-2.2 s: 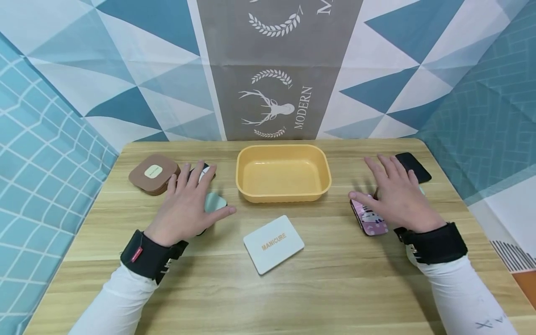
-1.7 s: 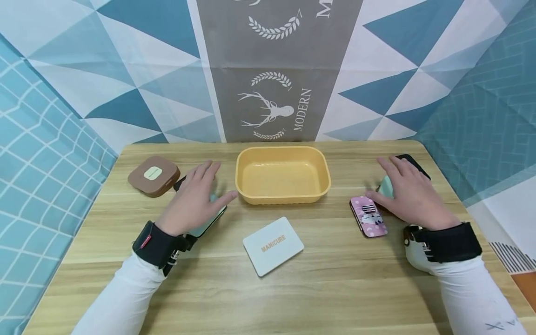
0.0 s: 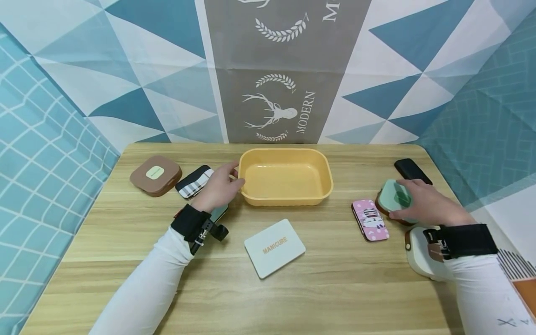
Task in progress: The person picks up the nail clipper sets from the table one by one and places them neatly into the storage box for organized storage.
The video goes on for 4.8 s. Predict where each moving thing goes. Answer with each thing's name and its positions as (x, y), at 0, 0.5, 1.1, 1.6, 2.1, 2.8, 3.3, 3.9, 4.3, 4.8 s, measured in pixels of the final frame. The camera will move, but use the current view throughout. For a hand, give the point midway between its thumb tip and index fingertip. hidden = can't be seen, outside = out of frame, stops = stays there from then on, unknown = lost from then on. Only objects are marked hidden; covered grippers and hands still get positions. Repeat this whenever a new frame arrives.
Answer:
mint green square case: (398, 199) (398, 199) (398, 198) (393, 191) (377, 179) (354, 167) (345, 164) (330, 162) (317, 163) (305, 169)
right hand: (393, 198) (390, 200) (390, 198) (386, 189) (371, 178) (349, 166) (339, 164) (324, 162) (311, 163) (297, 169)

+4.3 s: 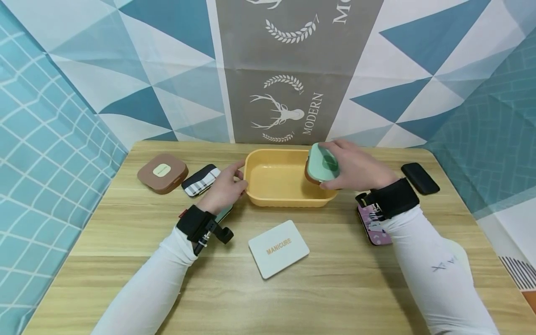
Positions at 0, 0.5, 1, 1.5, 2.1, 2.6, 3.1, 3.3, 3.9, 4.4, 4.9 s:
mint green square case: (324, 165) (312, 170) (307, 175) (306, 179) stops
right hand: (317, 164) (303, 170) (299, 176) (298, 179) (297, 182) (297, 181) (299, 182) (300, 181) (312, 174) (342, 174) (379, 191)

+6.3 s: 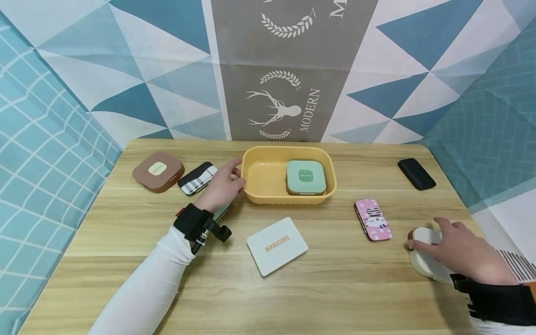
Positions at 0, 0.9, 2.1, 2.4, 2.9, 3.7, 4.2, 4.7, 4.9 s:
white square case with brown label: (434, 254) (432, 254) (414, 219) (406, 208) (394, 195) (367, 177) (341, 165) (312, 161) (301, 160)
right hand: (425, 235) (427, 250) (407, 221) (396, 211) (385, 199) (357, 177) (332, 163) (304, 158) (293, 156)

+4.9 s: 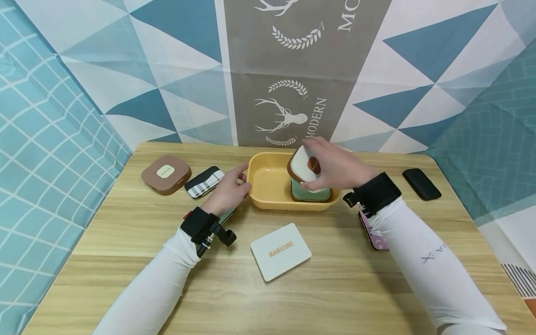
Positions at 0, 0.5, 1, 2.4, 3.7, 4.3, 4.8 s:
white square case with brown label: (307, 167) (286, 167) (273, 172) (269, 184) stops
right hand: (299, 163) (275, 164) (261, 172) (257, 185) (269, 170) (289, 156) (301, 154)

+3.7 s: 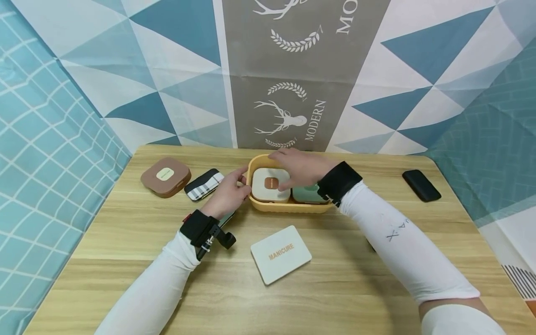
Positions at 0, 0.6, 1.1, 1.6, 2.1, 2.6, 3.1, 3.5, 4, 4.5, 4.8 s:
right hand: (268, 173) (289, 158) (301, 156) (319, 156) (337, 157) (356, 159) (384, 161) (403, 167) (416, 179) (419, 185) (421, 186)

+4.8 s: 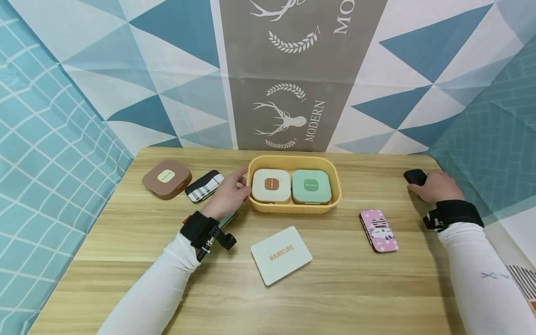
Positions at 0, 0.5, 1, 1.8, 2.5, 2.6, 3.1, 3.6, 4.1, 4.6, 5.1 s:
black oblong case: (421, 183) (420, 183) (421, 183) (409, 169) (392, 158) (389, 157) (373, 152) (357, 149) (342, 151) (327, 156) (314, 163)
right hand: (423, 185) (423, 186) (422, 185) (408, 169) (388, 159) (386, 158) (370, 153) (353, 150) (338, 151) (322, 156) (309, 164)

